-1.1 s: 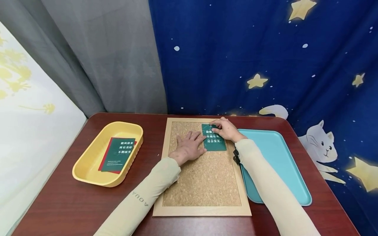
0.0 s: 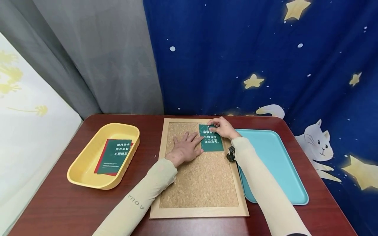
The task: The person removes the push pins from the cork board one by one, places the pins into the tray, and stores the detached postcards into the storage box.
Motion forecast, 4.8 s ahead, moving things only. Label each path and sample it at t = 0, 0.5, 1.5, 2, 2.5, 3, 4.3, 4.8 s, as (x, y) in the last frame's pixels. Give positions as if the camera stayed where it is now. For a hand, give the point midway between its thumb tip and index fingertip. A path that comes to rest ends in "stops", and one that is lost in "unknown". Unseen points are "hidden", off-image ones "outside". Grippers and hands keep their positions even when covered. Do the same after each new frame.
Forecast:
small metal push pin: (209, 127) (208, 126) (209, 127) (209, 127) (211, 127) (216, 128) (235, 135) (237, 138)
right hand: (206, 127) (205, 126) (205, 127) (206, 128) (208, 130) (213, 129) (232, 136) (234, 139)

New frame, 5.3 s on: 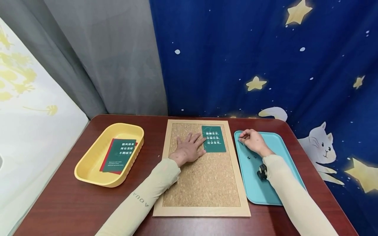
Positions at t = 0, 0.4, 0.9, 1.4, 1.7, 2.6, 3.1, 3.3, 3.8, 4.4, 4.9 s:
right hand: (237, 139) (232, 139) (225, 147) (219, 158) (217, 163) unknown

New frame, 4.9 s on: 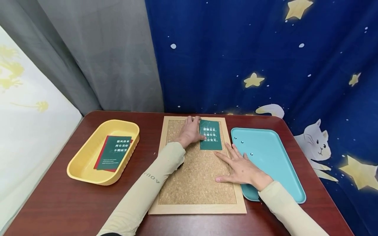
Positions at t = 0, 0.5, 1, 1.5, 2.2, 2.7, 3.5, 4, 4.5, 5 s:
green postcard with white text: (210, 135) (211, 133) (212, 131) (213, 131) (211, 132) (208, 132) (195, 134) (187, 136) (181, 135) (171, 133)
left hand: (200, 128) (202, 126) (202, 125) (203, 125) (204, 125) (200, 125) (186, 125) (177, 126) (170, 127) (160, 125)

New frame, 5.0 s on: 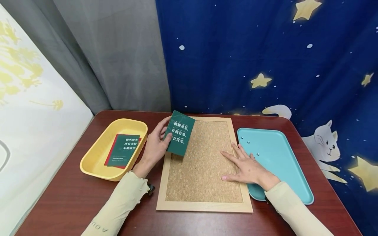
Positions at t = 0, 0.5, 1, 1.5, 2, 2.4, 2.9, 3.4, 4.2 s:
green postcard with white text: (179, 132) (169, 129) (153, 127) (143, 128) (133, 130) (124, 132) (116, 137) (120, 145) hidden
left hand: (168, 124) (157, 122) (140, 120) (129, 121) (119, 123) (108, 125) (100, 129) (105, 136) unknown

